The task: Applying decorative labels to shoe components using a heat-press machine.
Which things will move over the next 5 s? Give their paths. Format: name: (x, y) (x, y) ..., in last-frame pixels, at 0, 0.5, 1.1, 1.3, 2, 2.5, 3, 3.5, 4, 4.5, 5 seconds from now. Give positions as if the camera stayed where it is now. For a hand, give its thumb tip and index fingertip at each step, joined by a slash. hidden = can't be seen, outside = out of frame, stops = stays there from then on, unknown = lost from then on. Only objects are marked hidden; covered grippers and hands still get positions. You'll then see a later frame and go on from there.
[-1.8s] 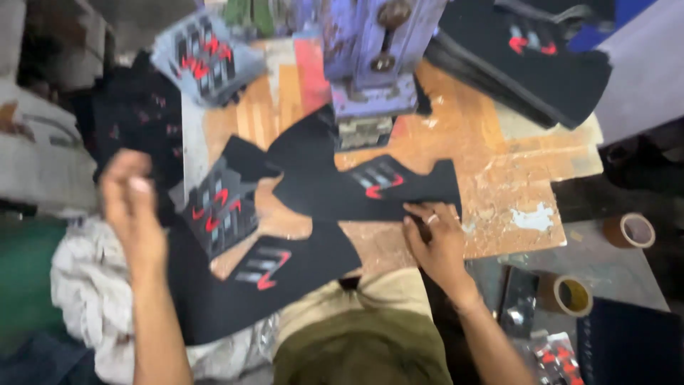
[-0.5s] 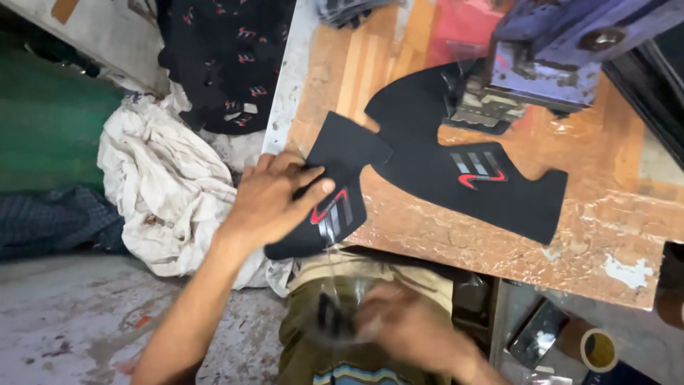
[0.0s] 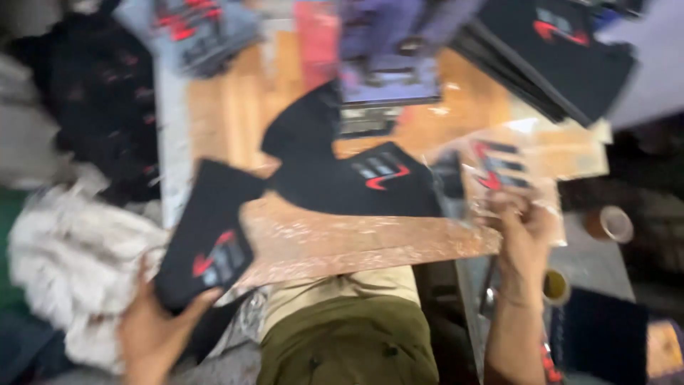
black shoe upper with red logo: (203, 262) (27, 283) hidden hidden hidden hidden hidden hidden hidden hidden hidden
black shoe upper with red logo: (326, 176) (326, 176) (303, 172) (321, 179) (216, 238) (179, 262) stops
black shoe upper with red logo: (545, 32) (545, 32) (545, 32) (545, 32) outside (356, 210) (324, 164) (327, 164) (325, 168) (325, 158) (325, 158)
clear logo transfer sheet: (486, 171) (458, 172) (479, 199) (517, 213) (517, 213) (517, 213) (517, 213) (519, 218) (312, 157) (365, 107) (361, 105)
clear logo transfer sheet: hidden hidden hidden (348, 127) (182, 205) (196, 197) stops
left hand: (215, 297)/(140, 257) outside (306, 82)/(280, 50) (328, 103)/(321, 73) (268, 196)/(221, 134) (359, 214)/(330, 145) (335, 134)/(309, 72) (343, 152)/(328, 114) (335, 181)/(338, 136) (347, 168)/(329, 128) (349, 169)/(330, 119)
right hand: (500, 201)/(506, 189) (481, 211)/(480, 198) (487, 185)/(495, 189) (530, 135)/(561, 118) outside (427, 215)/(431, 201) (391, 139)/(403, 101) (512, 219)/(543, 194) (352, 167)/(341, 153) (391, 118)/(399, 104) (393, 122)/(398, 106)

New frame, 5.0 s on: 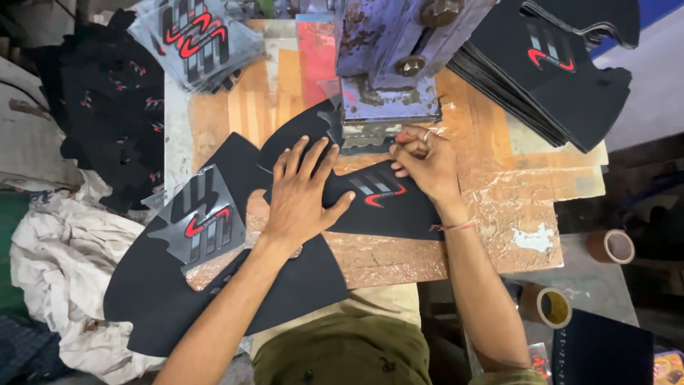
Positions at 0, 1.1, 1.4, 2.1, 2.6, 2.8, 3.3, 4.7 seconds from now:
black shoe upper with red logo: (176, 294) (204, 297) (189, 322) (270, 268) (140, 265) (71, 129) hidden hidden
black shoe upper with red logo: (326, 187) (326, 187) (326, 187) (326, 187) (326, 187) (326, 187) (326, 187) (245, 261)
clear logo transfer sheet: (363, 134) (348, 128) (348, 128) (348, 128) (348, 128) (348, 128) (348, 128) (243, 185)
clear logo transfer sheet: (200, 221) (221, 228) (168, 283) (319, 292) (305, 332) hidden hidden hidden
clear logo transfer sheet: (195, 37) (195, 37) (195, 37) (195, 37) (195, 37) (195, 37) (179, 21) (498, 212)
left hand: (350, 195)/(332, 147) (246, 180)/(216, 138) (150, 255)/(127, 220) (277, 195)/(284, 173) (84, 228)/(77, 216) (65, 200)/(75, 191) (196, 65)/(194, 66) (226, 195)/(198, 197)
right hand: (395, 149)/(400, 133) (427, 201)/(432, 192) (400, 266)/(401, 258) (357, 321)/(354, 314) (340, 322)/(336, 311) (351, 309)/(342, 286) (418, 245)/(419, 231) (545, 204)/(561, 186)

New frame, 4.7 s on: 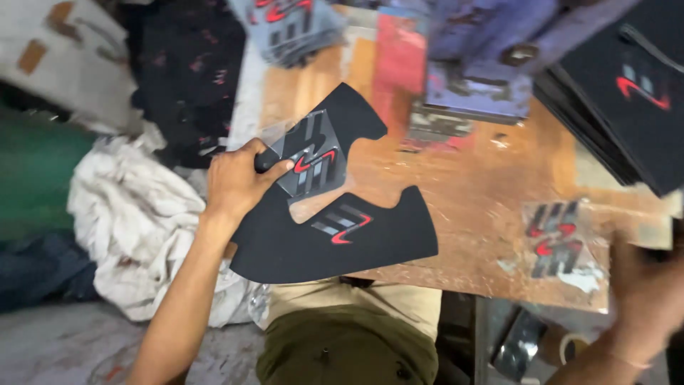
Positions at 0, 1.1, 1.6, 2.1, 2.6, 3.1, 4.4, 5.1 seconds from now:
black shoe upper with red logo: (294, 230) (253, 232) stops
black shoe upper with red logo: (636, 70) (512, 198) (389, 223) (378, 178) stops
clear logo transfer sheet: (308, 158) (266, 172) stops
clear logo transfer sheet: (556, 241) (556, 241) (556, 241) (556, 241) (571, 238) (547, 233) (433, 165) (438, 141)
left hand: (289, 165)/(264, 161) (370, 154)/(381, 120) (416, 210)/(395, 142) (407, 156)/(382, 99) (408, 150)/(396, 100) (405, 185)/(407, 144) (391, 161)/(394, 115) (390, 161)/(399, 135)
right hand: (619, 242)/(640, 227) (526, 271)/(505, 236) (465, 225)/(489, 184) (469, 172)/(489, 135) (498, 207)/(526, 206) (577, 265)/(579, 250) (474, 168)/(474, 152) (455, 150)/(462, 137)

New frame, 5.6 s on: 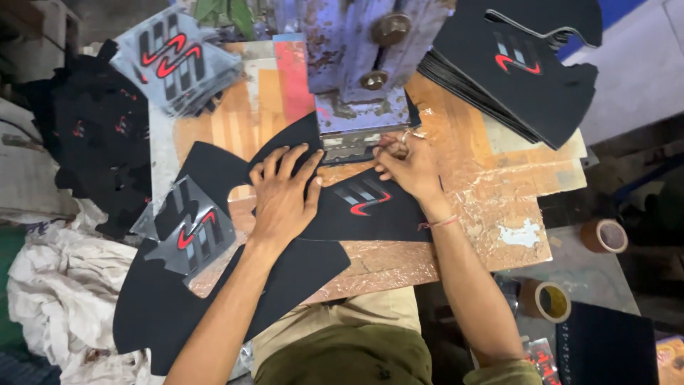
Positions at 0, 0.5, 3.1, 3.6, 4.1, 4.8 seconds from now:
black shoe upper with red logo: (182, 299) (182, 299) (182, 299) (182, 299) (182, 299) (239, 316)
clear logo transfer sheet: (187, 230) (187, 230) (187, 230) (187, 230) (187, 230) (231, 251)
clear logo transfer sheet: (358, 148) (349, 152) (314, 142) (314, 142) hidden hidden
right hand: (378, 152)/(379, 142) (376, 157)/(377, 151) (365, 256)/(365, 249) (388, 231)/(394, 228) (383, 290)/(395, 276) (240, 224)/(230, 200)

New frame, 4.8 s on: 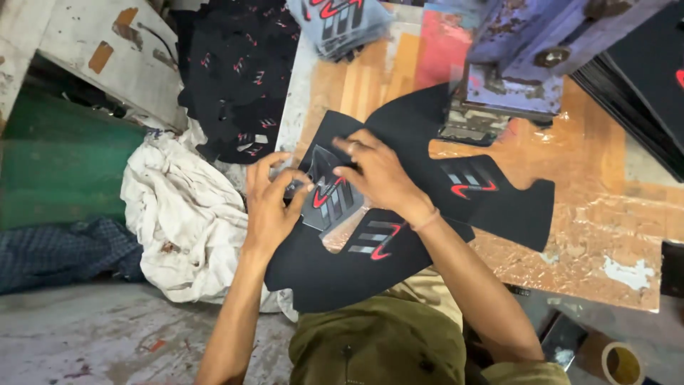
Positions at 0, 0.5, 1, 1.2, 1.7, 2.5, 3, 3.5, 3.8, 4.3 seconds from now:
black shoe upper with red logo: (321, 251) (317, 251) (187, 156) (217, 52) hidden hidden hidden hidden hidden hidden
black shoe upper with red logo: (422, 160) (422, 160) (422, 160) (422, 160) (422, 160) (403, 176) (311, 186) (339, 166) (282, 217) (282, 217)
black shoe upper with red logo: (663, 70) (663, 70) (663, 70) (663, 70) (663, 70) (663, 70) (663, 70) outside (593, 171) (420, 216)
clear logo transfer sheet: (328, 195) (413, 358) hidden hidden hidden hidden hidden hidden hidden hidden
clear logo transfer sheet: hidden hidden hidden hidden hidden hidden (296, 156) (305, 156) (314, 155) (314, 155)
clear logo transfer sheet: (337, 11) (337, 11) (337, 11) (337, 11) (332, 13) (555, 230) (584, 250) stops
left hand: (309, 189)/(304, 179) (331, 189)/(327, 166) (158, 166)/(163, 165) (260, 107)/(248, 84) (327, 11)/(327, 4) (432, 110)/(419, 82) (284, 144)/(281, 136) (327, 160)/(324, 129) (377, 148)/(386, 124) (439, 202)/(421, 132)
right hand: (341, 174)/(340, 150) (443, 360)/(446, 355) (375, 307)/(374, 289) (459, 276)/(459, 266) (492, 237)/(497, 232) (585, 245)/(595, 231) (653, 207)/outside outside (620, 246)/(621, 196) (492, 215)/(518, 173)

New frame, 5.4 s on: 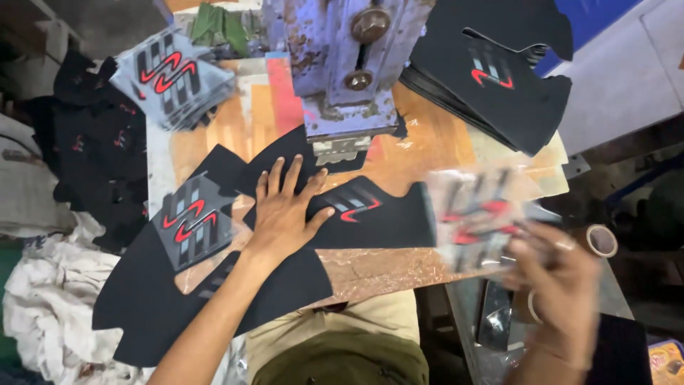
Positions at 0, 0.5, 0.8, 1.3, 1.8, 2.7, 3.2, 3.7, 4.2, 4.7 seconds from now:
black shoe upper with red logo: (171, 299) (171, 299) (171, 299) (171, 299) (171, 299) (181, 348) (266, 292) (261, 293) (121, 326) (50, 161)
clear logo transfer sheet: (190, 221) (190, 221) (190, 221) (190, 221) (190, 221) (152, 321) (261, 239) (301, 330) (426, 217) (429, 214)
clear logo transfer sheet: (481, 221) (357, 152) (354, 153) (353, 157) (351, 158) hidden hidden hidden hidden hidden
left hand: (330, 212)/(323, 171) (334, 212)/(306, 160) (336, 210)/(312, 162) (337, 209)/(315, 160) (337, 211)/(315, 162) (114, 316)/(93, 284) (233, 231)/(231, 218) (244, 209)/(245, 230) (75, 287)/(55, 269) (223, 244)/(215, 228)
right hand: (509, 241)/(509, 225) (378, 158)/(374, 152) (373, 159)/(375, 147) (373, 159)/(374, 149) (372, 162)/(373, 154) (374, 298)/(375, 270) (305, 225)/(300, 186) (326, 349)/(323, 347) (453, 216)/(456, 198) (458, 213)/(462, 192)

